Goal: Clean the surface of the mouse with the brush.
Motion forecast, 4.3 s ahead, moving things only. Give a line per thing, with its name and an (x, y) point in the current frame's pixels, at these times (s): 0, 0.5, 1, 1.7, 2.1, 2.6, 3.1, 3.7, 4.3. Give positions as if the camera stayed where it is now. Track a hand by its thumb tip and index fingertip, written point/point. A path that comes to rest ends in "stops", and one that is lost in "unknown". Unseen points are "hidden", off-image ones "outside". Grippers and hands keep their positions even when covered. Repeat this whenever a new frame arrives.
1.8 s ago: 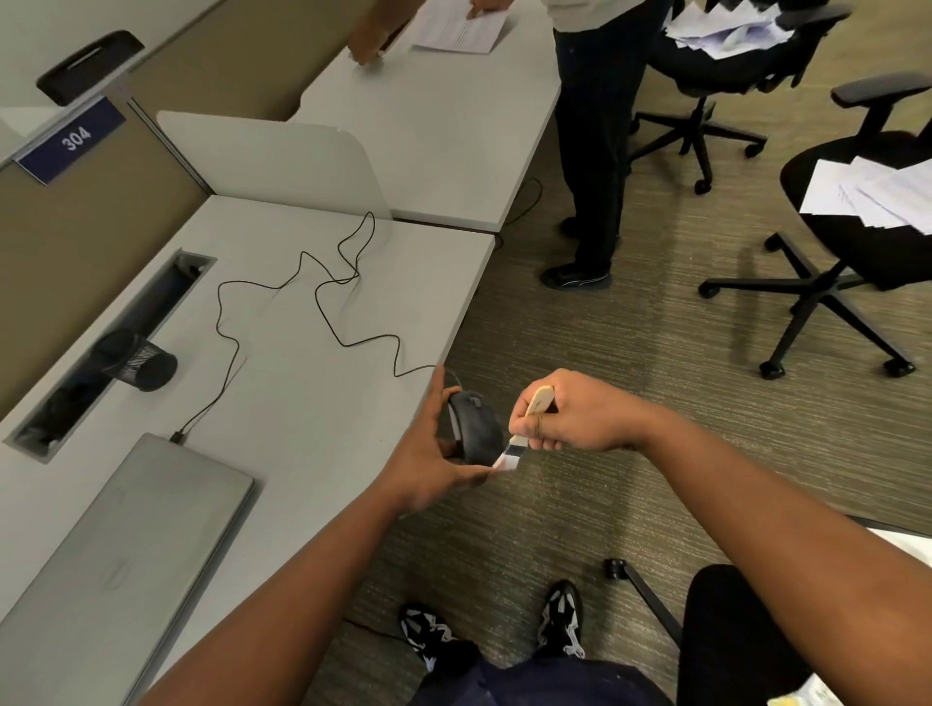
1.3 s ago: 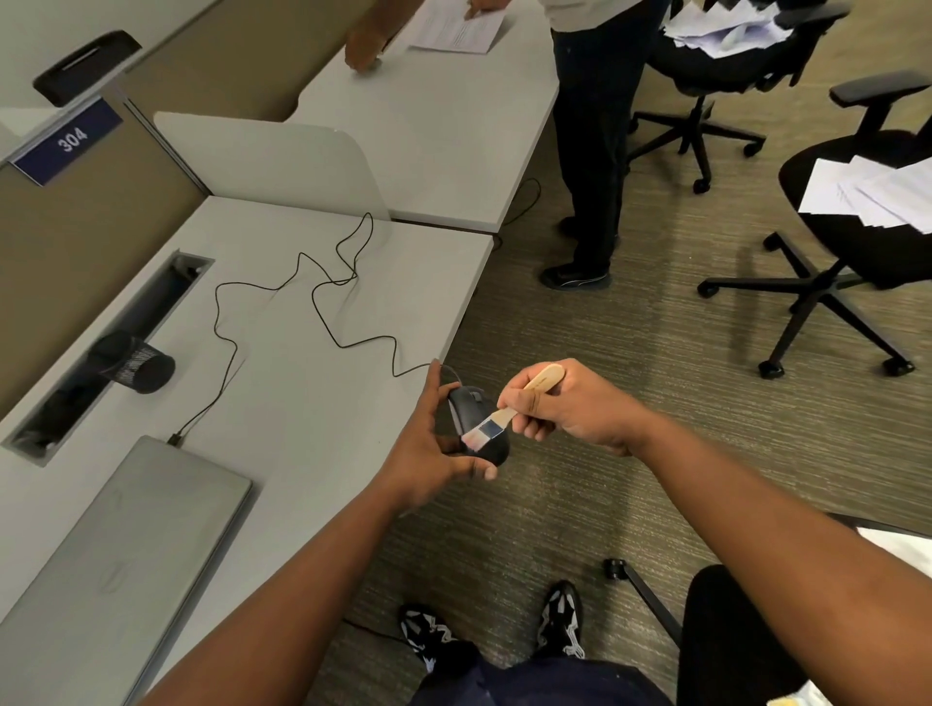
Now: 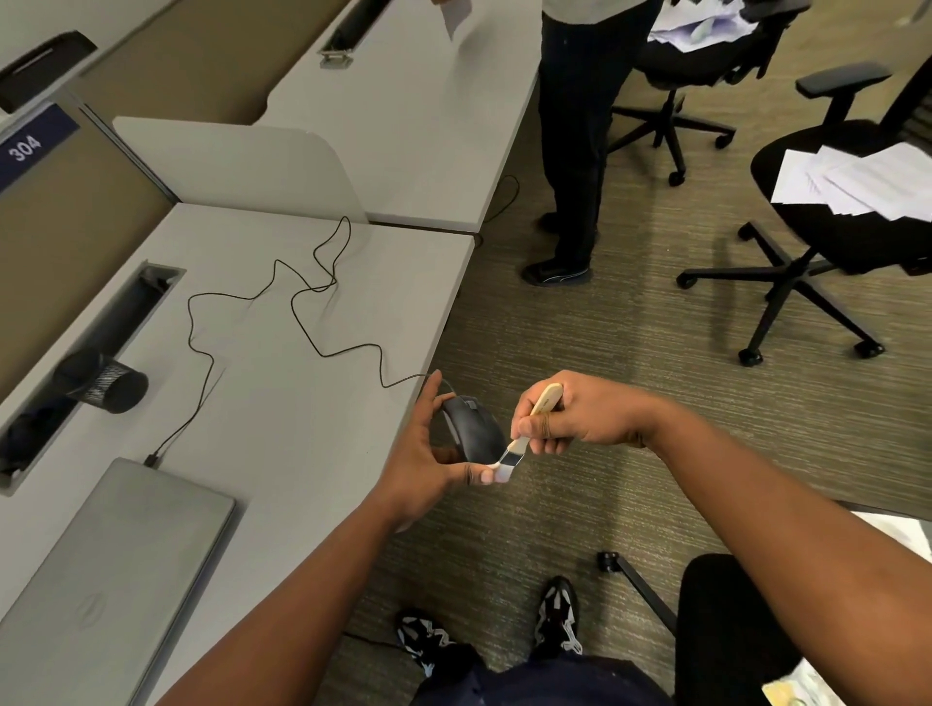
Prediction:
black wired computer mouse: (473, 429) (467, 427) (467, 439) (469, 442) (464, 441) (468, 435) (477, 446) stops
small wooden-handled brush: (527, 431) (530, 420) (536, 382) (520, 395) (524, 421) (523, 405) (506, 389) (491, 405) (517, 425)
left hand: (499, 481)/(448, 375) (486, 476)/(441, 377) (488, 491)/(438, 380) (488, 495)/(444, 377) (483, 490)/(436, 378) (485, 486)/(440, 371) (489, 491)/(448, 370) stops
right hand: (516, 429)/(514, 436) (517, 413)/(516, 423) (527, 380)/(523, 387) (518, 406)/(504, 396) (529, 435)/(511, 431) (526, 399)/(514, 401) (502, 381)/(498, 387) (485, 396)/(481, 404) (507, 423)/(505, 432)

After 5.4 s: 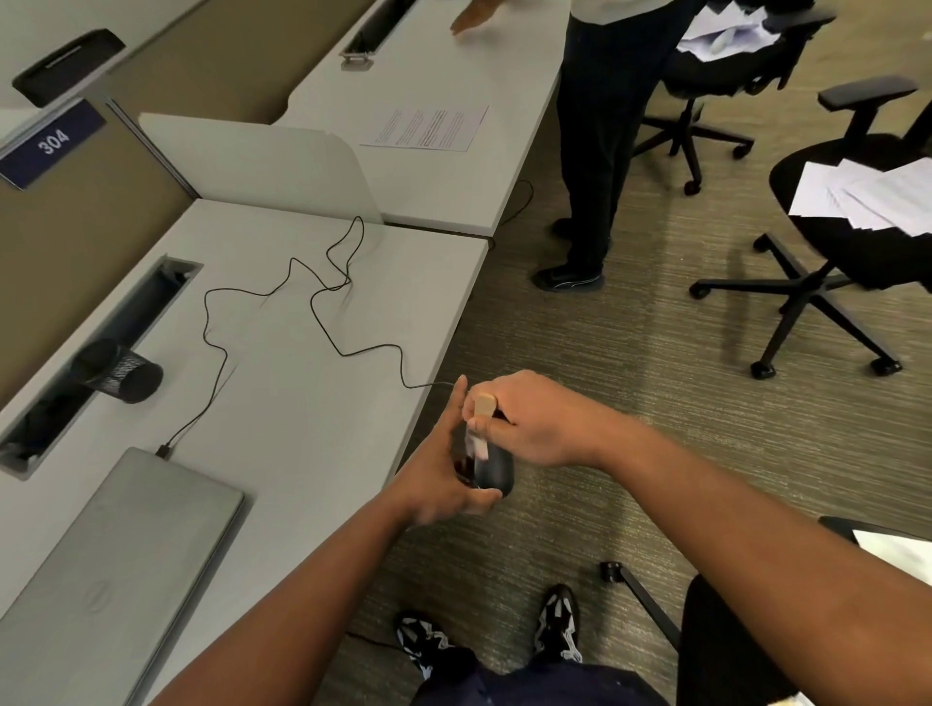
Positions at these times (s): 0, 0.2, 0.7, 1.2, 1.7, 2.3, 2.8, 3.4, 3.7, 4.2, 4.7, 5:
black wired computer mouse: (492, 460) (487, 456) (480, 447) (480, 444) (479, 439) (479, 439) (473, 436) (476, 448) (474, 445) stops
small wooden-handled brush: (481, 425) (486, 405) (510, 387) (509, 410) (510, 411) (509, 412) (510, 407) (505, 404) (516, 420) (498, 402) (520, 400) (512, 405)
left hand: (496, 499)/(463, 379) (492, 498)/(443, 374) (489, 487)/(415, 363) (494, 484)/(418, 364) (501, 489)/(437, 365) (501, 491)/(436, 369) (499, 486)/(423, 361) (490, 495)/(426, 362) stops
right hand: (467, 417)/(479, 432) (474, 413)/(474, 416) (496, 384)/(493, 397) (494, 412)/(483, 401) (498, 414)/(484, 403) (495, 418)/(483, 408) (495, 412)/(486, 408) (501, 397)/(491, 410) (515, 414)/(506, 429) (492, 418)/(479, 413) (511, 409)/(505, 411) (513, 420)/(496, 418)

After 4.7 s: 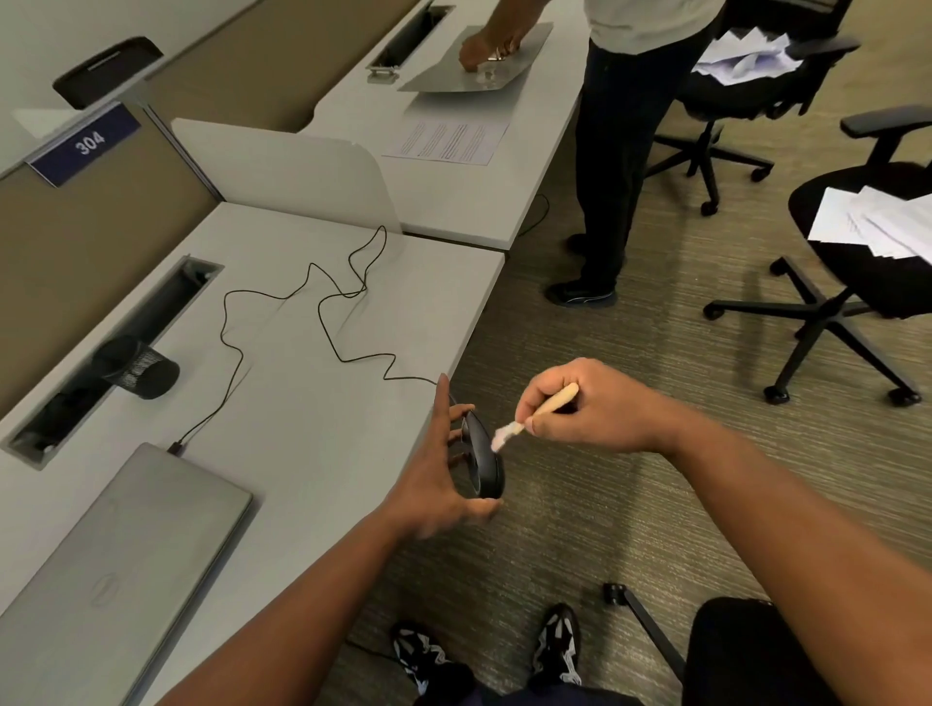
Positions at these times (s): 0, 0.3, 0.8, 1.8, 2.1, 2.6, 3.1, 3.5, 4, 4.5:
small wooden-handled brush: (534, 416) (526, 421) (542, 450) (522, 393) (516, 419) (531, 452) (519, 474) (522, 454) (534, 396) (534, 405)
left hand: (499, 507)/(445, 376) (502, 506)/(448, 373) (507, 506)/(450, 371) (505, 510)/(449, 373) (503, 508)/(446, 375) (498, 505)/(447, 379) (505, 503)/(458, 379) (503, 501)/(465, 373) (507, 502)/(460, 370) (508, 495)/(448, 366)
right hand: (525, 424)/(519, 426) (526, 436)/(510, 433) (544, 459)/(525, 459) (518, 403)/(501, 391) (515, 436)/(492, 434) (512, 458)/(518, 470) (509, 478)/(494, 476) (514, 449)/(505, 457) (524, 397)/(519, 397) (507, 420)/(509, 405)

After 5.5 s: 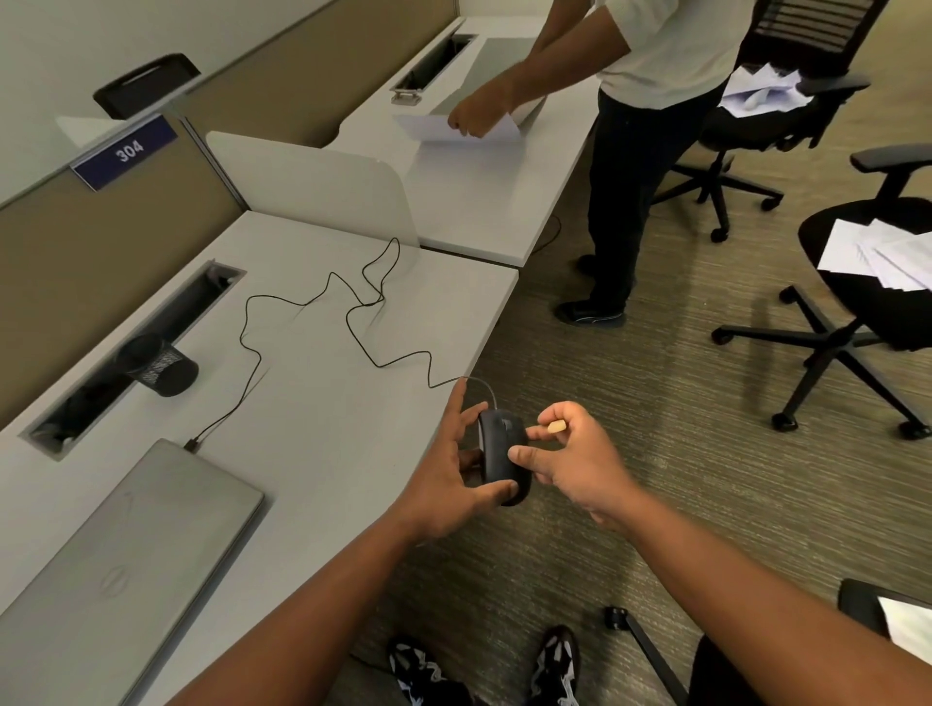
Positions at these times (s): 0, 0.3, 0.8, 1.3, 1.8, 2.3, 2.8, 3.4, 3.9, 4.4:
small wooden-handled brush: (550, 428) (550, 429) (568, 396) (546, 389) (550, 368) (550, 364) (548, 382) (551, 377) (560, 365) (558, 369)
left hand: (515, 490)/(468, 379) (514, 494)/(473, 392) (502, 488)/(460, 391) (502, 482)/(457, 379) (501, 481)/(462, 377) (500, 487)/(469, 382) (499, 490)/(468, 383) (500, 492)/(472, 384) (497, 496)/(468, 387) (496, 499)/(475, 390)
right hand: (512, 453)/(534, 424) (515, 454)/(534, 426) (569, 384)/(552, 385) (552, 390)/(539, 387) (552, 373)/(544, 364) (550, 360)/(543, 363) (544, 374)/(541, 378) (546, 364)/(545, 370) (559, 346)/(554, 355) (557, 360)/(552, 363)

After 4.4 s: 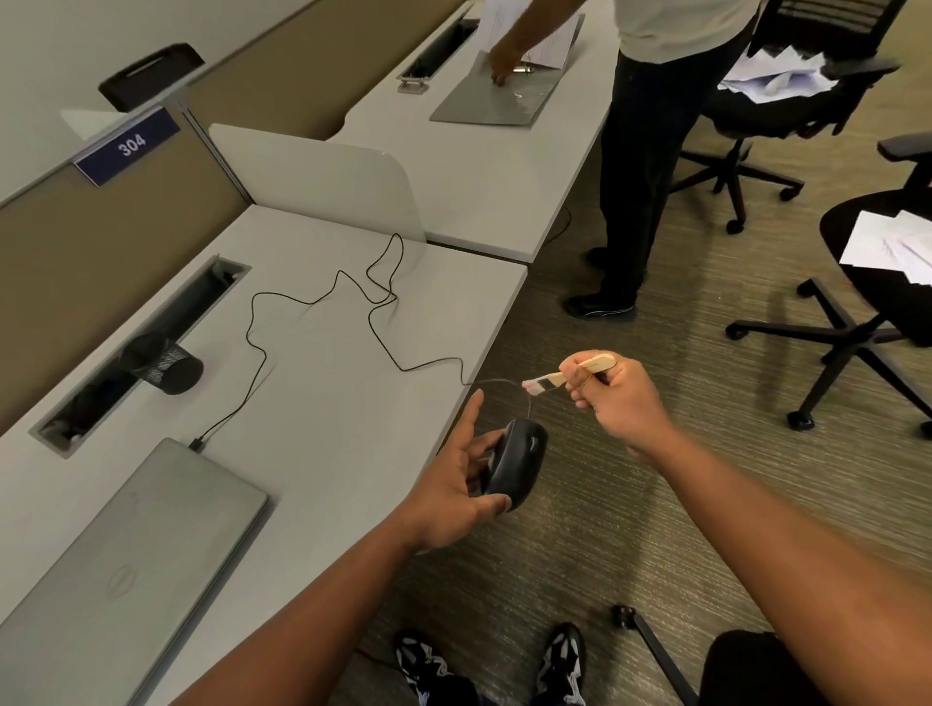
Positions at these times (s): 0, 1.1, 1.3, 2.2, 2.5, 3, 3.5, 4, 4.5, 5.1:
black wired computer mouse: (515, 463) (510, 472) (511, 472) (511, 466) (514, 476) (513, 479) (516, 486) (512, 483) (507, 480) (505, 478)
small wooden-handled brush: (568, 374) (561, 396) (572, 395) (579, 392) (575, 397) (567, 394) (554, 405) (539, 411) (538, 398) (541, 419)
left hand: (503, 508)/(482, 395) (502, 513)/(477, 400) (503, 514)/(476, 401) (501, 512)/(479, 397) (503, 523)/(481, 405) (500, 524)/(479, 407) (505, 525)/(486, 409) (502, 521)/(480, 403) (497, 525)/(478, 409) (494, 525)/(474, 409)
right hand: (567, 365)/(562, 368) (557, 387)/(552, 391) (564, 387)/(561, 392) (578, 384)/(572, 388) (576, 388)/(567, 392) (566, 386)/(559, 393) (547, 387)/(545, 399) (531, 382)/(537, 408) (533, 373)/(532, 391) (530, 420)/(528, 423)

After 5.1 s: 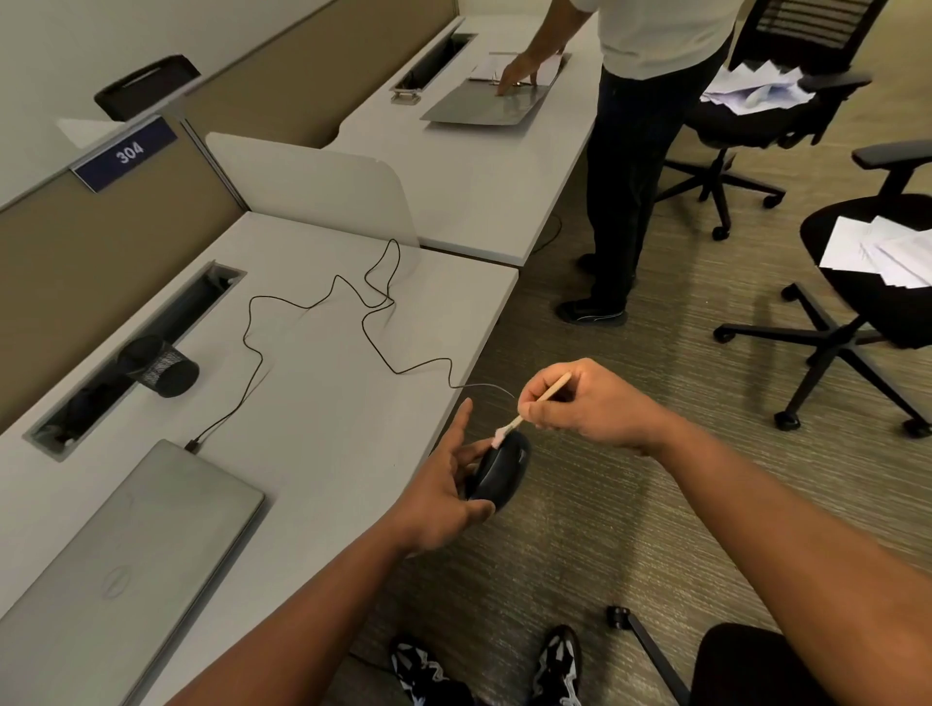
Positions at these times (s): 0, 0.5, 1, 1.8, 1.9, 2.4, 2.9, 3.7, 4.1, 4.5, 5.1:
black wired computer mouse: (498, 470) (501, 468) (496, 453) (492, 449) (493, 450) (495, 457) (493, 457) (503, 472) stops
small wooden-handled brush: (532, 409) (541, 392) (556, 385) (557, 387) (558, 388) (546, 401) (548, 399) (527, 414) (524, 399) (531, 420) (523, 411)
left hand: (487, 516)/(467, 404) (488, 513)/(465, 405) (486, 493)/(468, 411) (492, 482)/(463, 398) (497, 483)/(464, 397) (505, 493)/(485, 413) (505, 515)/(483, 412) (507, 530)/(494, 420) stops
right hand: (521, 411)/(519, 414) (532, 393)/(529, 398) (553, 394)/(545, 381) (551, 396)/(546, 386) (551, 394)/(545, 382) (545, 411)/(534, 403) (544, 412)/(535, 399) (515, 409)/(517, 411) (517, 402)/(511, 397) (517, 409)/(519, 420) (511, 407)/(512, 411)

